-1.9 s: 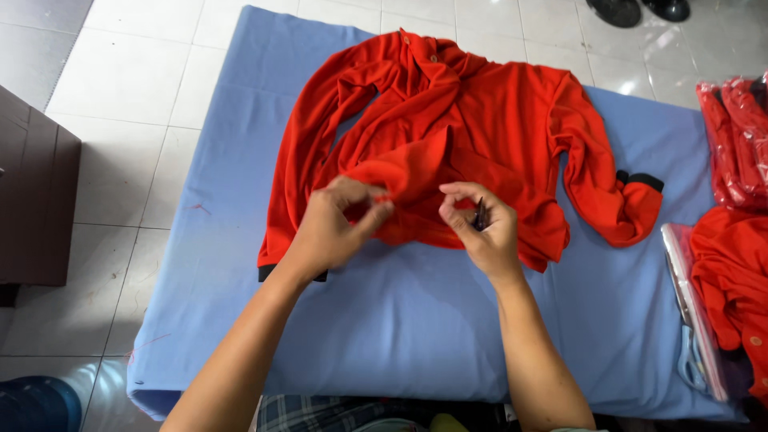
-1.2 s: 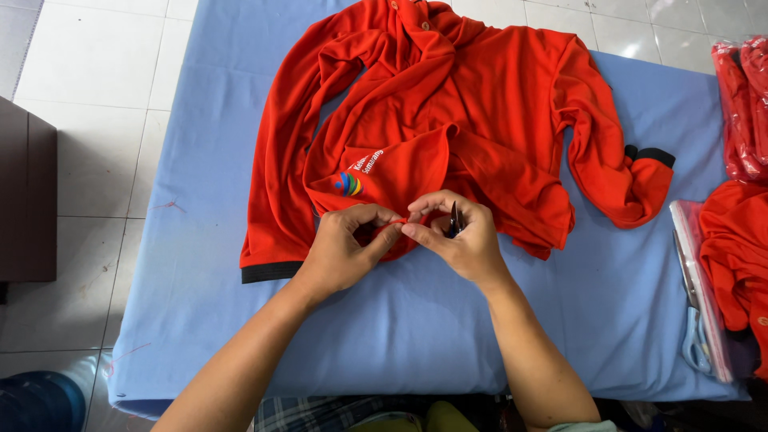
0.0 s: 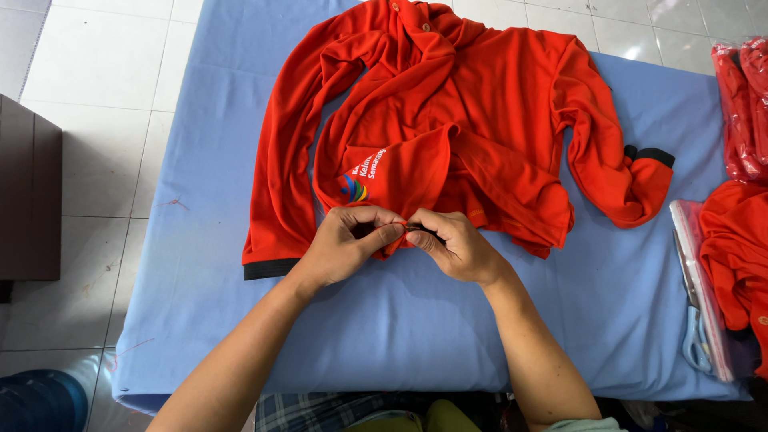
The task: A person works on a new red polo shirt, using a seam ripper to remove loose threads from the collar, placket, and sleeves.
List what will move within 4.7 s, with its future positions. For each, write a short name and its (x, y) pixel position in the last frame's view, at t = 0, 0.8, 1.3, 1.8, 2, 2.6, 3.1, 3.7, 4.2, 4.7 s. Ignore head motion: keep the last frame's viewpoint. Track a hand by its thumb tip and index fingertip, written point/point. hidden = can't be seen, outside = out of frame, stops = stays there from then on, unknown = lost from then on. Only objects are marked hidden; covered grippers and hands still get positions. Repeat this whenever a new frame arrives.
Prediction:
small dark thread snips: (424, 230) (429, 232) (425, 230) (424, 229) (424, 229) (455, 230) (471, 251) (439, 223) (421, 207) hidden
left hand: (407, 236)/(412, 237) (407, 238)/(411, 237) (406, 237)/(410, 239) (405, 239)/(409, 240) (404, 240)/(409, 240) (398, 226)/(404, 234) (386, 218)/(395, 228) (309, 170)/(319, 180) (302, 173)/(308, 176) (279, 160)/(288, 169)
right hand: (410, 237)/(413, 251) (409, 243)/(418, 252) (410, 239)/(419, 249) (409, 236)/(417, 247) (413, 235)/(420, 249) (412, 273)/(415, 241) (432, 277)/(439, 290) (396, 413)/(374, 411) (392, 208)/(392, 206) (441, 427)/(436, 424)

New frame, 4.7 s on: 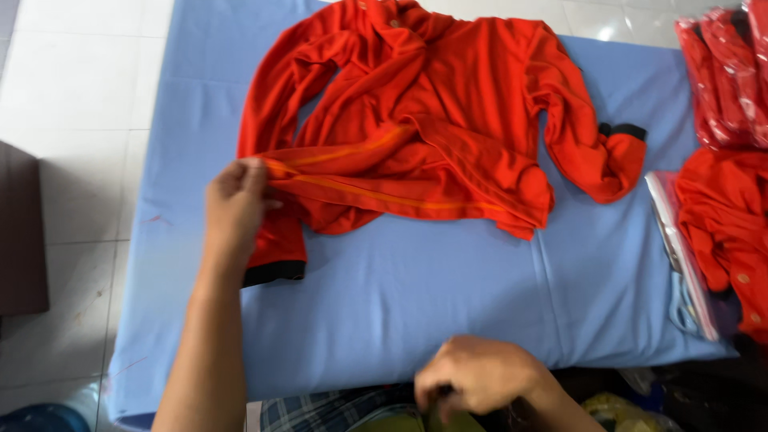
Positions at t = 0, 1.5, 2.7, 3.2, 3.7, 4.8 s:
red long-sleeved polo shirt: (422, 118) (413, 119) (423, 119) (426, 122) (431, 125) (447, 119)
small dark thread snips: hidden (476, 189) (483, 193) (547, 171) (546, 170) (545, 196)
left hand: (257, 167)/(267, 175) (274, 230)/(277, 228) outside/(66, 422) (300, 304)/(286, 284) (239, 255)/(244, 255) (222, 383)/(214, 335)
right hand: (441, 413)/(436, 410) (456, 190)/(469, 173) (460, 192)/(469, 179) (525, 157)/(539, 186) (521, 160)/(532, 186) (513, 195)/(512, 212)

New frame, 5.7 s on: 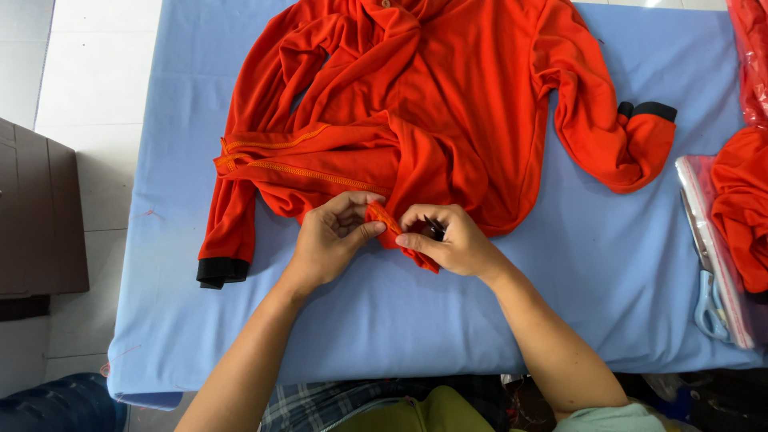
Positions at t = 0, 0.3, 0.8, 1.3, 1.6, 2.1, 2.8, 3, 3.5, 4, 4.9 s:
red long-sleeved polo shirt: (414, 114) (409, 117) (403, 119) stops
small dark thread snips: (436, 229) (438, 225) (435, 226) (439, 221) (439, 222) (443, 219) (432, 239) (411, 206) (398, 216) (388, 215) (387, 215)
left hand: (392, 230)/(386, 208) (382, 224)/(381, 215) (383, 218)/(381, 218) (353, 202)/(356, 188) (377, 214)/(376, 214) (369, 208)/(368, 198) (376, 214)/(377, 218) (371, 213)/(375, 217) stops
right hand: (397, 246)/(398, 246) (401, 238)/(398, 250) (397, 237)/(397, 243) (399, 235)/(399, 242) (401, 232)/(402, 240) (408, 228)/(409, 236) (394, 235)/(392, 232) (399, 222)/(386, 218) (385, 225)/(394, 220) (393, 228)/(400, 230) (398, 232)/(401, 229)

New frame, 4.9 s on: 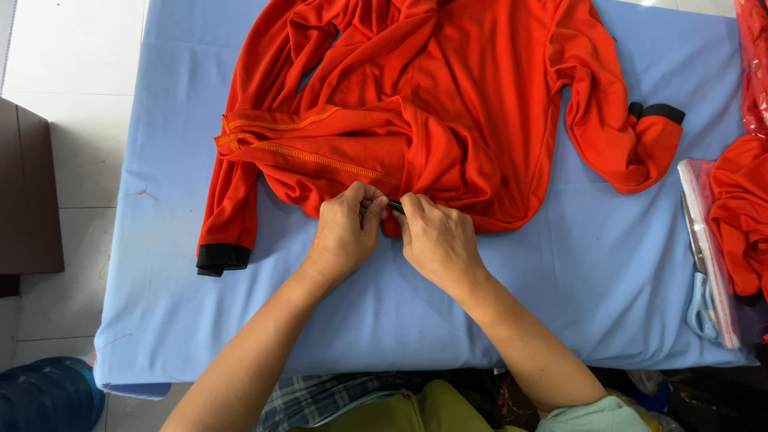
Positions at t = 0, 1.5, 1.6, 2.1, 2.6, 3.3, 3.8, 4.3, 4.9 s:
small dark thread snips: (396, 206) (491, 206) (487, 207) (486, 188) (476, 196) (476, 199) (477, 197) (478, 201) (441, 197)
left hand: (383, 203)/(381, 212) (66, 386)/(42, 378) (191, 422)/(183, 385) (452, 210)/(448, 199) (413, 190)/(419, 191) (427, 199)/(428, 203) (418, 197)/(420, 204) (422, 198)/(422, 203) (420, 191)/(423, 199)
right hand: (407, 224)/(410, 221) (465, 225)/(476, 232) (457, 229)/(473, 235) (463, 193)/(456, 195) (448, 198)/(447, 200) (447, 202)/(447, 205) (447, 201)/(446, 204) (444, 195)/(451, 189) (438, 204)/(444, 208)

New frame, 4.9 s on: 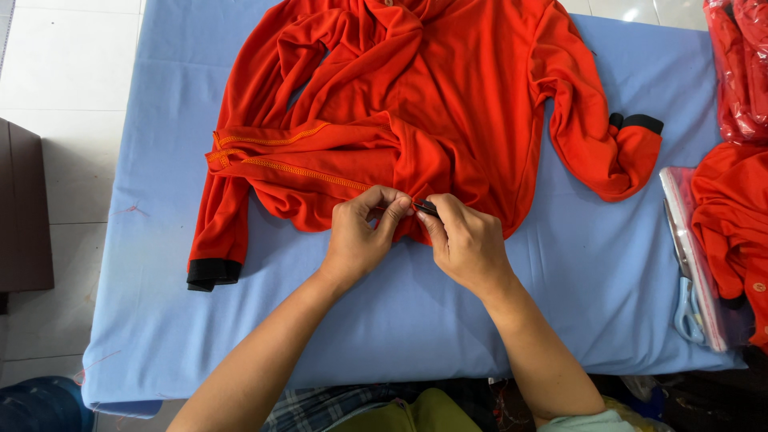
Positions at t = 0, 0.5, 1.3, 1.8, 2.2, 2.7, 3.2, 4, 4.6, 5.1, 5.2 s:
red long-sleeved polo shirt: (403, 116) (402, 116) (399, 116) (401, 116) (398, 117) (402, 116) (431, 114) (434, 110) (444, 114) (421, 114) (420, 109)
small dark thread snips: (427, 209) (424, 206) (420, 202) (452, 206) (455, 205) (517, 194) (615, 202) (616, 187) (644, 191) (605, 212) (628, 188)
left hand: (407, 203)/(410, 211) (409, 204)/(410, 211) (408, 204)/(411, 215) (378, 193)/(391, 214) (402, 208)/(398, 204) (357, 176)/(372, 207) (243, 183)/(226, 157) (231, 159)/(227, 166) (197, 149)/(202, 158) (227, 169)/(221, 178) (228, 166)/(226, 168)
right hand: (424, 215)/(431, 219) (424, 215)/(430, 214) (421, 212)/(424, 209) (423, 214)/(432, 213) (426, 209)/(434, 215) (498, 208)/(496, 202) (619, 193)/(625, 198) (591, 186)/(590, 187) (629, 184)/(621, 189) (577, 220)/(595, 231) (602, 180)/(595, 181)

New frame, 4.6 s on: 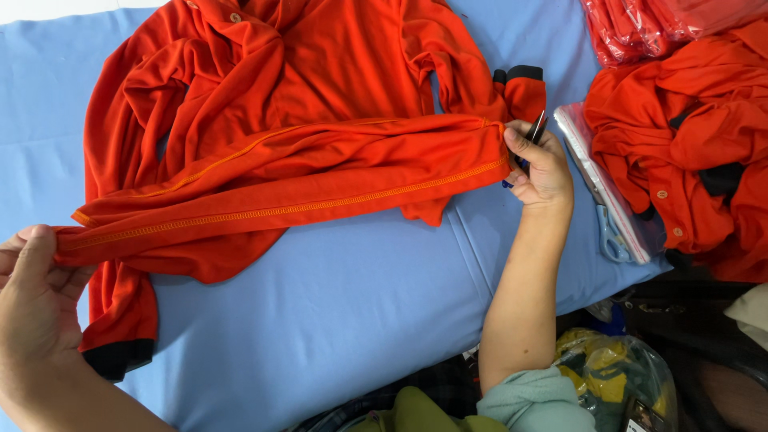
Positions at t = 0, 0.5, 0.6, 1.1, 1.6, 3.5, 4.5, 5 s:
red long-sleeved polo shirt: (306, 120) (290, 125) (290, 119) (286, 131) (286, 127) (303, 123) (266, 144) (271, 150)
small dark thread snips: (532, 137) (499, 168) (508, 141) (504, 140) (500, 140) (471, 207) (579, 207) (579, 207)
left hand: (45, 234)/(55, 241) (94, 242)/(97, 252) (92, 240)/(96, 241) (64, 232)/(80, 235) (67, 237)/(62, 235) (61, 142)/outside (148, 177)/(167, 220) outside
right hand: (510, 136)/(507, 143) (481, 182)/(499, 188) (489, 139)/(485, 141) (484, 126)/(493, 114) (491, 166)/(493, 153) (449, 212)/(459, 202) (405, 325)/(392, 323) (511, 288)/(493, 279)

